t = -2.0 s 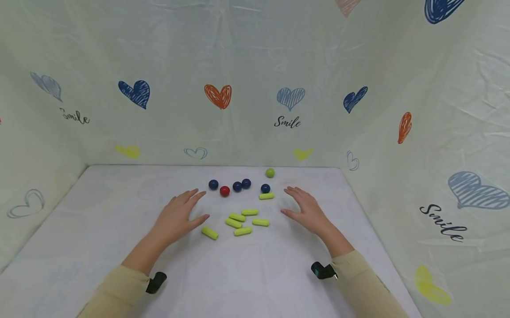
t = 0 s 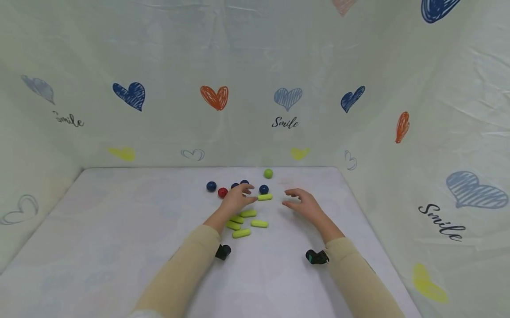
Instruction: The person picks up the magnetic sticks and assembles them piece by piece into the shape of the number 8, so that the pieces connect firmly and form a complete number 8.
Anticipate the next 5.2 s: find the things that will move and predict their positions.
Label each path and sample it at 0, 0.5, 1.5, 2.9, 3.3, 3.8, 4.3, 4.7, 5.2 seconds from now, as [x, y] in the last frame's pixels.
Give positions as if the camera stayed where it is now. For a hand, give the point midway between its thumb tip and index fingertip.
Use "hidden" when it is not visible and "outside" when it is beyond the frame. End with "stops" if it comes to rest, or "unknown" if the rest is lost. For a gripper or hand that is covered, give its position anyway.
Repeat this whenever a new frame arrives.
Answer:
lime green magnetic stick: [265, 197] [265, 197] [265, 196] [254, 195] [251, 195] [248, 196] stops
left hand: [253, 194] [257, 195] [258, 198] [247, 198] [244, 199] [241, 199] [240, 200] stops
right hand: [282, 198] [282, 200] [281, 205] [268, 192] [263, 191] [260, 190] [260, 190] [261, 190] [260, 195]

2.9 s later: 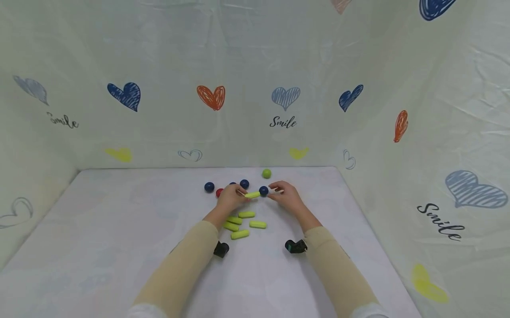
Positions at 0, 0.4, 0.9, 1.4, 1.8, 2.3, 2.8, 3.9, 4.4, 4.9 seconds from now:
lime green magnetic stick: [253, 195] [249, 196] [246, 196] stops
dark blue magnetic ball: [264, 191] [263, 190] [262, 190] [263, 190] [264, 190] [263, 195] [260, 197] [257, 198] stops
left hand: [245, 199] [242, 199] [239, 200] [238, 200] [237, 200] [236, 203] [237, 203] [232, 200] [220, 198] [207, 194]
right hand: [266, 192] [261, 191] [259, 190] [258, 190] [259, 190] [258, 195] [255, 198] [252, 198] stops

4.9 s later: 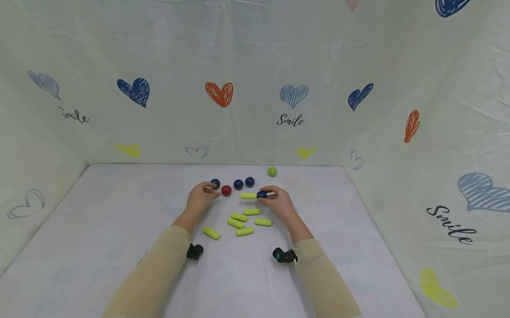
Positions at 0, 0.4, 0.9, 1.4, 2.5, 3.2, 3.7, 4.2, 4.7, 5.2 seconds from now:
lime green magnetic stick: [249, 196] [249, 198] [249, 198] [251, 198] [252, 195] [247, 194] [243, 193] [241, 194] stops
dark blue magnetic ball: [261, 195] [262, 196] [262, 197] [264, 197] [265, 194] [261, 192] [256, 191] [253, 192] stops
left hand: [213, 191] [214, 189] [222, 191] [224, 192] [228, 192] [229, 195] [226, 194] [223, 195] stops
right hand: [256, 196] [256, 197] [257, 198] [258, 197] [260, 195] [255, 193] [250, 192] stops

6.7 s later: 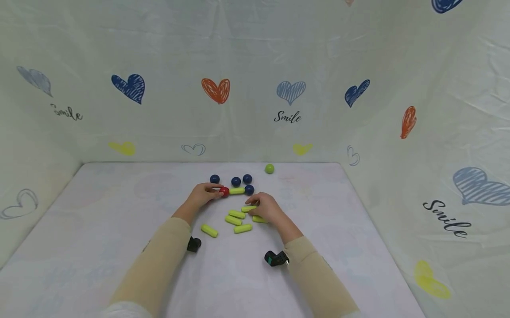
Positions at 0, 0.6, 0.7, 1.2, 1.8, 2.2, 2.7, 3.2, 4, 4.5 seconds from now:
lime green magnetic stick: [249, 208] [249, 206] [248, 204] [240, 197] [234, 197] [233, 197] [229, 199] [226, 203] stops
right hand: [244, 210] [243, 208] [242, 206] [234, 195] [229, 192] [228, 193] [225, 196] [223, 200] stops

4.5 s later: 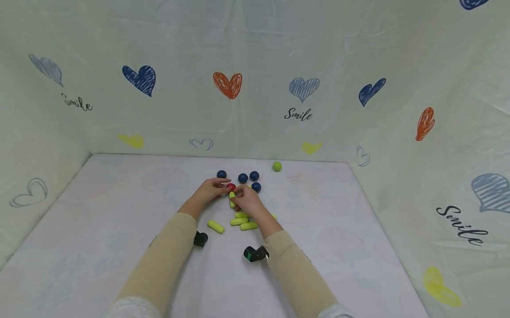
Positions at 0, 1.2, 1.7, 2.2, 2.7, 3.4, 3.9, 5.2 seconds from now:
right hand: [229, 197] [229, 200] [229, 200] [238, 191] [254, 176] [254, 175] [249, 175] [249, 175]

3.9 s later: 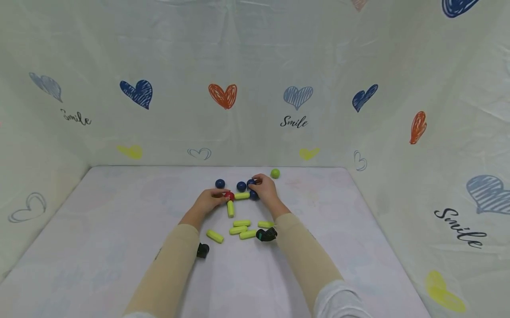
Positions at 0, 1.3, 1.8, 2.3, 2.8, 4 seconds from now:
dark blue magnetic ball: [252, 184] [250, 184] [245, 191] [242, 199] [239, 205] [236, 214]
right hand: [248, 183] [247, 183] [242, 191] [237, 198] [235, 205] [230, 215]

